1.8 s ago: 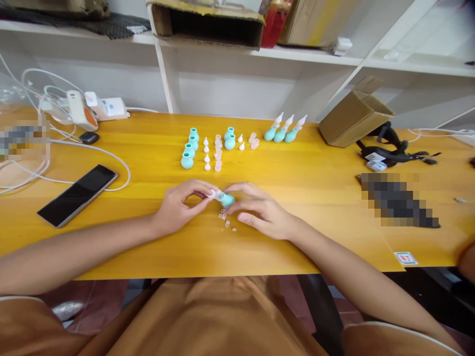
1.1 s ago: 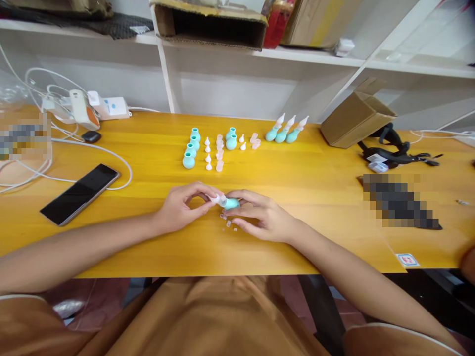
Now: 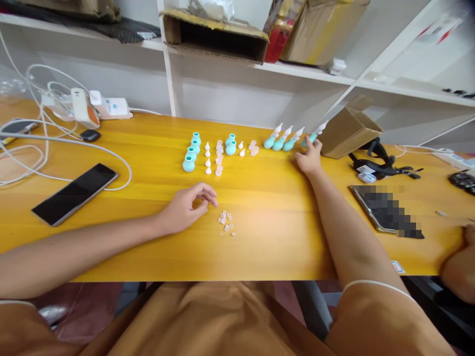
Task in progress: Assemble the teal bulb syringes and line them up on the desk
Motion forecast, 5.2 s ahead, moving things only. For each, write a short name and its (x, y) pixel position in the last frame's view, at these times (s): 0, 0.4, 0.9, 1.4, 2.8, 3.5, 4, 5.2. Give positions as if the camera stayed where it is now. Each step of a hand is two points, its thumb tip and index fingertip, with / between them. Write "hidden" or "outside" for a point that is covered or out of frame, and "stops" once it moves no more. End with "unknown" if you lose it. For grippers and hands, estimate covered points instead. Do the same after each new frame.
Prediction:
teal bulb syringe with white tip: (308, 135) (304, 139) (305, 143) (304, 144) (303, 147) stops
white cone nozzle tip: (243, 152) (243, 152) (243, 152) (243, 152) (243, 152) (244, 155) (237, 153) (225, 201)
left hand: (206, 205)/(213, 199) (207, 205)/(212, 201) (207, 207)/(213, 203) (207, 208)/(214, 204) (207, 210)/(215, 212) (220, 222)/(223, 220) (218, 220)/(219, 223) (216, 216)/(211, 214)

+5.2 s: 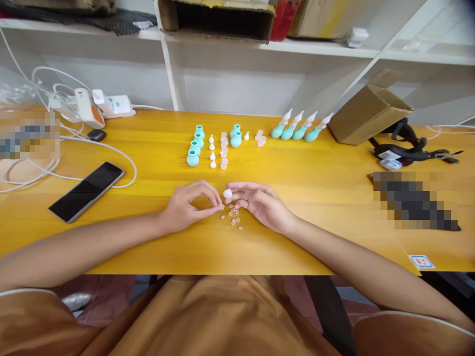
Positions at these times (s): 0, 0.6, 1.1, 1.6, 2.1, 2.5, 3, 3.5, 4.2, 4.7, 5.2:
white cone nozzle tip: (228, 194) (223, 200) (223, 200) (223, 199) (223, 199) (223, 198) (224, 198) (224, 198) (226, 197) (242, 171) (243, 169)
left hand: (222, 209)/(217, 208) (224, 208)/(217, 206) (225, 209)/(216, 202) (225, 207)/(216, 201) (225, 207)/(215, 201) (225, 206)/(215, 202) (225, 206)/(216, 200) (225, 206)/(216, 201) (224, 203)/(215, 200) (219, 197)/(216, 200) (219, 199)/(215, 201)
right hand: (243, 194)/(231, 188) (242, 203)/(227, 194) (241, 204)/(226, 194) (240, 206)/(225, 194) (239, 210)/(223, 193) (238, 212)/(224, 192) (242, 207)/(227, 192) (242, 209)/(227, 193) (242, 205)/(228, 189) (249, 180)/(239, 166) (260, 156)/(258, 141)

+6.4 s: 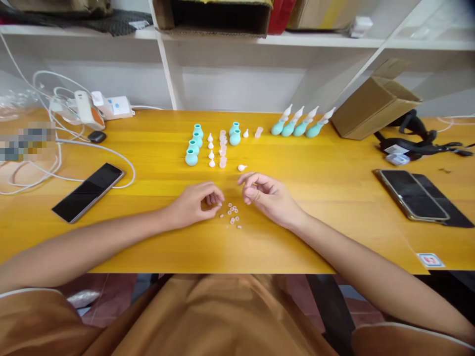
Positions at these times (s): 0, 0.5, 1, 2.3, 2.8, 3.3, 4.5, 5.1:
translucent pink connector tube: (246, 187) (262, 194) (261, 197) (243, 196) (236, 203) (234, 204) (230, 213) (229, 216)
left hand: (219, 206)/(222, 204) (222, 204)/(224, 203) (221, 202)/(223, 202) (219, 205)/(217, 202) (223, 208)/(223, 207) (225, 210)/(222, 206) (225, 222)/(216, 212) (225, 225)/(216, 214)
right hand: (245, 190)/(247, 189) (252, 180)/(241, 188) (255, 188)/(263, 189) (242, 203)/(241, 199) (234, 211)/(231, 207) (231, 211)/(228, 206) (231, 218)/(221, 215) (232, 221)/(220, 218)

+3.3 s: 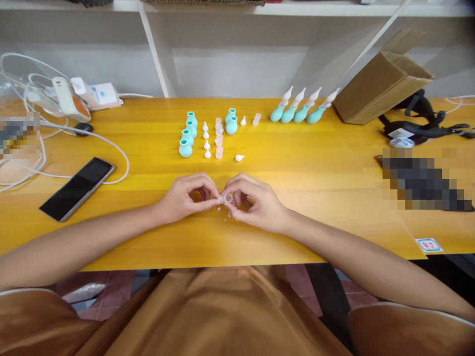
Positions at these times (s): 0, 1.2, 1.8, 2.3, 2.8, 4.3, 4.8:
white cone nozzle tip: (239, 157) (239, 157) (239, 157) (239, 157) (239, 157) (229, 187) (229, 189)
translucent pink connector tube: (226, 198) (223, 208) (223, 211) (225, 204) (220, 189) stops
left hand: (220, 203)/(217, 200) (220, 216)/(212, 206) (220, 219)/(212, 208) (221, 219)/(215, 203) (222, 197)/(216, 196) (217, 194)/(214, 192) (219, 194)/(215, 192)
right hand: (226, 204)/(223, 199) (227, 212)/(216, 209) (227, 214)/(215, 213) (228, 211)/(221, 204) (241, 179)/(236, 173) (238, 200)/(226, 196) (236, 200)/(229, 199)

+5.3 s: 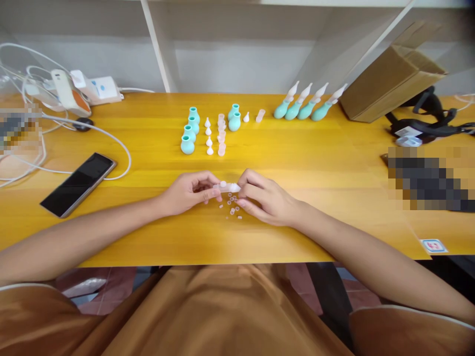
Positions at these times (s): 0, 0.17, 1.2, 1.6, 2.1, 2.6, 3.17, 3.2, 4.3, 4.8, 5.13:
white cone nozzle tip: (235, 188) (234, 184) (236, 205) (236, 201) (235, 200) (235, 204) (236, 194) (237, 193) (243, 214) (245, 202) (247, 175)
translucent pink connector tube: (224, 187) (224, 185) (225, 202) (224, 200) (224, 201) (225, 205) (225, 195) (225, 195) (224, 193) (219, 179) (219, 177)
left hand: (224, 192)/(220, 192) (225, 192)/(218, 191) (226, 209)/(224, 204) (223, 208)/(222, 202) (221, 205)/(225, 203) (219, 207)/(229, 206) (220, 202)/(225, 197) (220, 202)/(225, 195) (222, 198)/(224, 192) (220, 185)/(218, 178) (220, 183)/(218, 177)
right hand: (238, 203)/(240, 203) (236, 202)/(237, 202) (230, 221)/(251, 218) (233, 221)/(249, 218) (237, 223)/(242, 218) (238, 224)/(244, 223) (240, 216)/(238, 215) (241, 215)/(238, 214) (246, 233)/(247, 210) (242, 213)/(246, 202) (248, 176)/(244, 174)

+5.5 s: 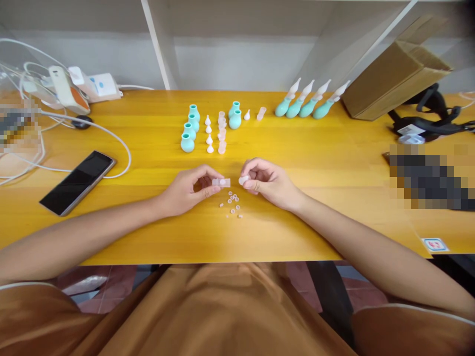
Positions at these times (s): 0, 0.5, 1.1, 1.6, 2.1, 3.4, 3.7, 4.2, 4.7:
white cone nozzle tip: (243, 180) (237, 189) (234, 196) (234, 199) (256, 184) (226, 192) (215, 182) (209, 176) hidden
translucent pink connector tube: (222, 183) (224, 189) (224, 197) (223, 200) (240, 183) (219, 189) (209, 176) (213, 171) (215, 173)
left hand: (222, 188)/(221, 182) (224, 195)/(222, 189) (222, 206)/(221, 200) (224, 211)/(220, 205) (191, 211)/(196, 191) (222, 199)/(220, 187) (215, 183)/(211, 177) (216, 176)/(212, 175) (216, 176)/(214, 177)
right hand: (242, 185)/(244, 178) (235, 200)/(240, 187) (235, 204)/(242, 203) (234, 208)/(242, 206) (249, 195)/(262, 192) (229, 201)/(234, 194) (247, 165)/(249, 174) (247, 132)/(239, 126) (232, 125)/(241, 112)

